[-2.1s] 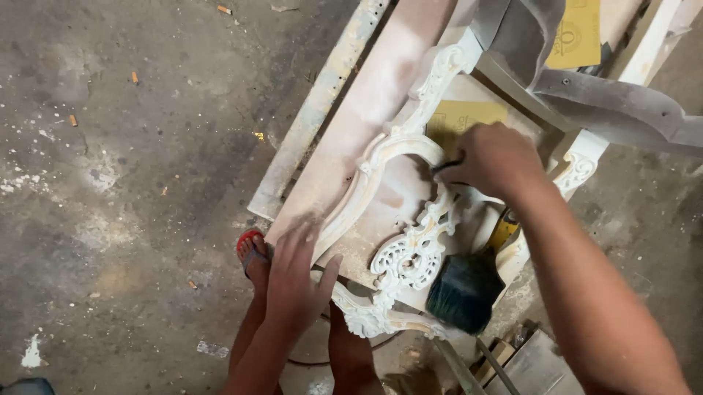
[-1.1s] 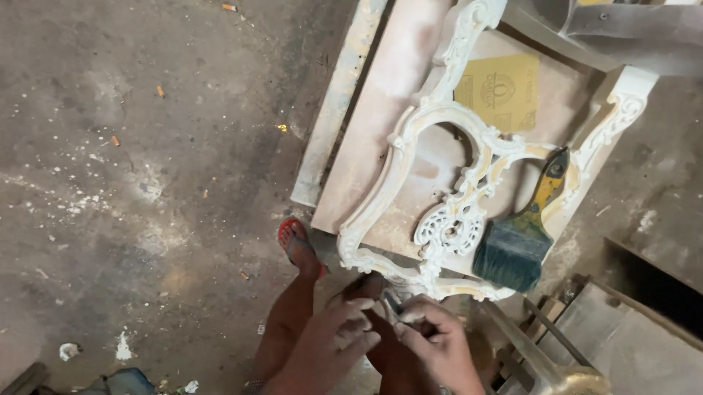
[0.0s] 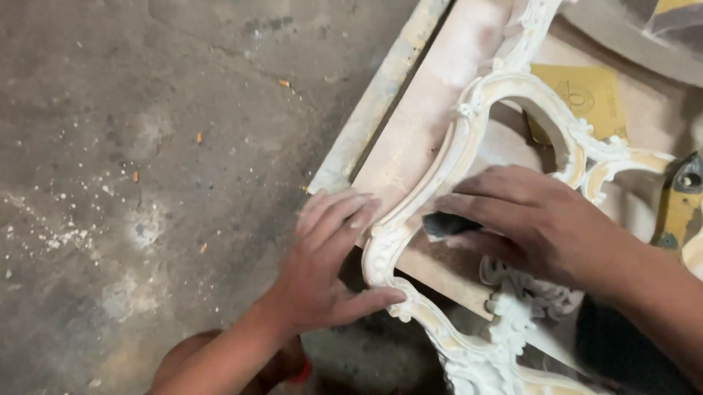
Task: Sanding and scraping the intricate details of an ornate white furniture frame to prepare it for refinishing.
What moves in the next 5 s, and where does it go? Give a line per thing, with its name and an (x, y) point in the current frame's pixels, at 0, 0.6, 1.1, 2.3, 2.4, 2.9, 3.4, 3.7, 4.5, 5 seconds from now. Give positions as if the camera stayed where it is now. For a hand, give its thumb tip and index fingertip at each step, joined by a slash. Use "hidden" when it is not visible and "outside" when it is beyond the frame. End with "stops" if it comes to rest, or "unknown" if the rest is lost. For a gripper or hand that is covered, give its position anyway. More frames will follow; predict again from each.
folded dark sandpaper: (448, 226) (427, 238) (422, 239) (489, 358) (481, 355) (419, 353) (437, 319) (405, 315) (410, 297) (398, 300)
left hand: (404, 302)/(381, 207) (404, 297)/(389, 228) (405, 331)/(388, 225) (384, 288)/(391, 226) (388, 271)/(390, 227) (412, 236)/(405, 201) (407, 237)/(418, 187) (405, 235)/(420, 186) (412, 238)/(421, 192) (406, 246)/(412, 203)
right hand: (461, 243)/(438, 206) (426, 246)/(414, 233) (427, 246)/(411, 239) (475, 369)/(465, 327) (479, 377)/(468, 347) (416, 372)/(404, 348) (406, 321)/(421, 305) (389, 308)/(396, 300) (394, 307)/(411, 302) (372, 300)/(384, 297)

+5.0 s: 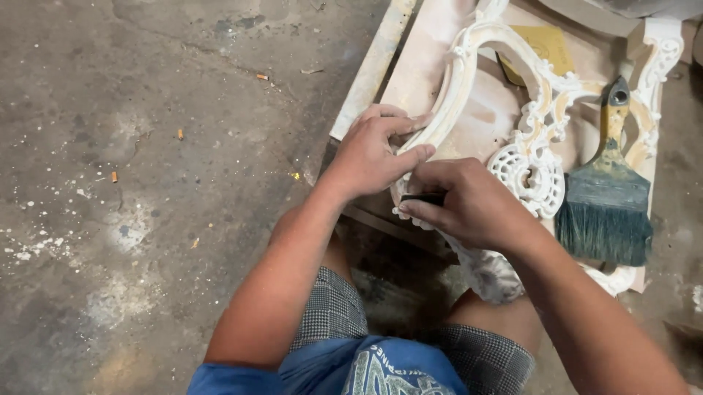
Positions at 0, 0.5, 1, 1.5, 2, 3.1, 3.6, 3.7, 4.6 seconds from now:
folded dark sandpaper: (424, 200) (423, 199) (412, 194) (415, 197) (517, 245) (381, 215) (392, 207) (392, 212) hidden
left hand: (426, 154)/(423, 124) (420, 144)/(424, 128) (413, 143)/(413, 144) (400, 131)/(419, 130) (376, 281)/(410, 254) (399, 227)/(395, 190) (402, 204)/(399, 167) (401, 218)/(396, 181) (392, 228)/(392, 195)
right hand: (402, 204)/(411, 201) (404, 202)/(417, 198) (395, 202)/(418, 192) (396, 205)/(423, 197) (509, 222)/(522, 221) (568, 238)/(615, 219) (538, 239)/(575, 217) (538, 234)/(576, 217) (539, 226)/(564, 219)

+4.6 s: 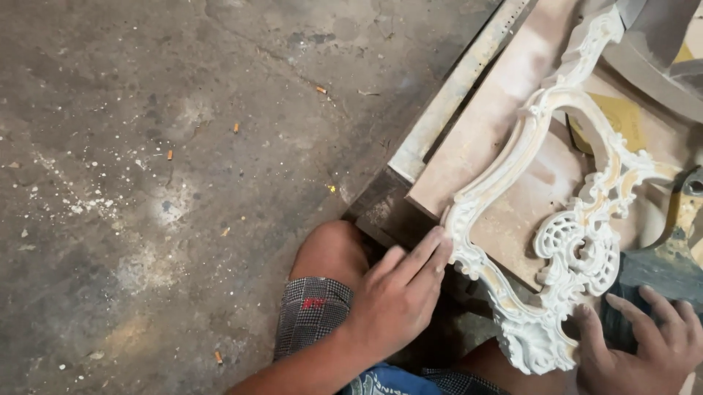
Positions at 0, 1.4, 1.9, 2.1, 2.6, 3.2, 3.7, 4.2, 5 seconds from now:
folded dark sandpaper: hidden (423, 226) (421, 239) (423, 238) (424, 235) (420, 219) (409, 241) (408, 252) (524, 296)
left hand: (441, 273)/(447, 240) (452, 237)/(447, 205) (446, 256)/(454, 236) (443, 256)/(455, 234) (448, 255)/(440, 228) (443, 229)/(438, 213) (437, 239)/(433, 227) (436, 252)/(427, 236) (441, 302)/(434, 250)
right hand: (585, 301)/(614, 300) (584, 310)/(611, 309) (586, 308)/(609, 306) (584, 308)/(605, 310) (584, 307)/(607, 309) (583, 310)/(606, 309) (585, 310)/(599, 315) (584, 306)/(602, 309) (503, 309)/(529, 303)

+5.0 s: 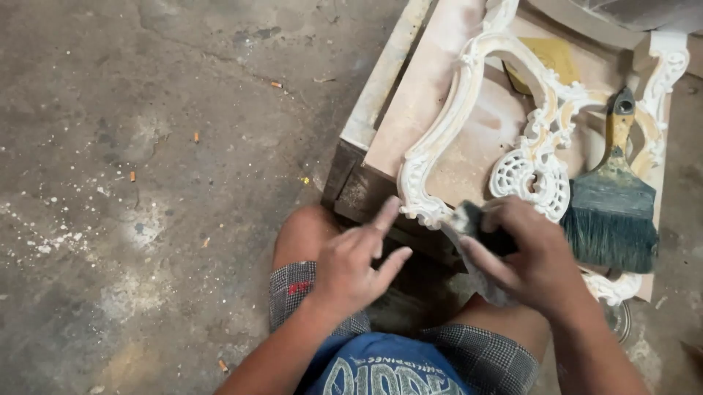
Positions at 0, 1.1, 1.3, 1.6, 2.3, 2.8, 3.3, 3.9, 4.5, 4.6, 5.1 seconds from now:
folded dark sandpaper: (481, 228) (450, 199) (457, 187) (452, 190) (449, 180) (440, 186) (428, 196) (417, 202) (413, 200) (439, 191) (432, 206)
left hand: (409, 252)/(392, 202) (414, 88)/(404, 67) (414, 89)/(403, 68) (416, 89)/(403, 69) (420, 92)/(404, 73) stops
right hand: (464, 244)/(487, 233) (433, 206)/(427, 210) (437, 206)/(429, 208) (445, 206)/(423, 205) (421, 244)/(415, 223) (421, 236)/(400, 221) (429, 208)/(430, 201) (401, 223)/(408, 216) (394, 214)/(415, 210) (435, 192)/(433, 198) (418, 217)/(435, 208)

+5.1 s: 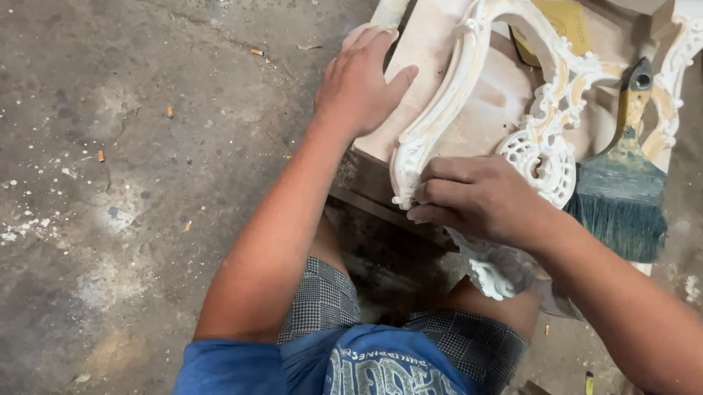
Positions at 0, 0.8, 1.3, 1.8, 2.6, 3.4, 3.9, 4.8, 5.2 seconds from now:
folded dark sandpaper: (426, 201) (431, 219) (454, 223) (435, 219) (435, 220) (451, 210) (436, 205) (447, 211) (451, 207)
right hand: (410, 214)/(429, 203) (437, 238)/(420, 218) (469, 236)/(447, 215) (449, 234)/(424, 215) (453, 239)/(424, 217) (430, 215)/(447, 205) (416, 202)/(438, 206) (423, 214)/(432, 212) (426, 212)/(434, 208)

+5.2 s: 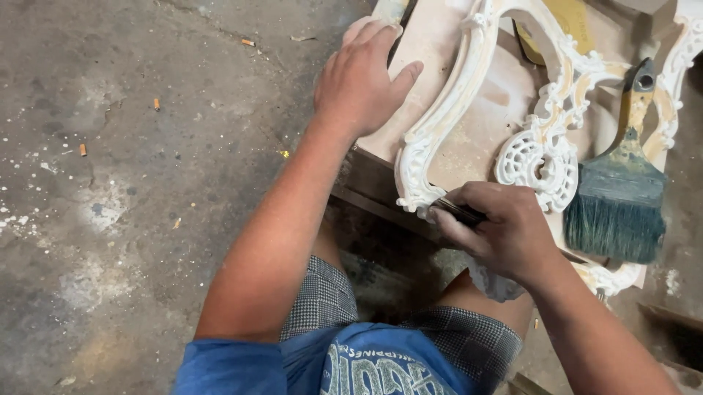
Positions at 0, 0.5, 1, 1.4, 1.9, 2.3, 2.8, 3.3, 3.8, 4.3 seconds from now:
folded dark sandpaper: (459, 211) (474, 206) (496, 218) (524, 214) (501, 214) (496, 225) (490, 209) (509, 203) (488, 224) (490, 216)
right hand: (433, 215)/(441, 212) (444, 218)/(452, 210) (471, 220)/(481, 209) (503, 213)/(513, 198) (479, 219)/(490, 202) (477, 223)/(489, 212) (461, 216)/(477, 203) (490, 201)/(504, 188) (465, 218)/(483, 216) (465, 213)/(477, 207)

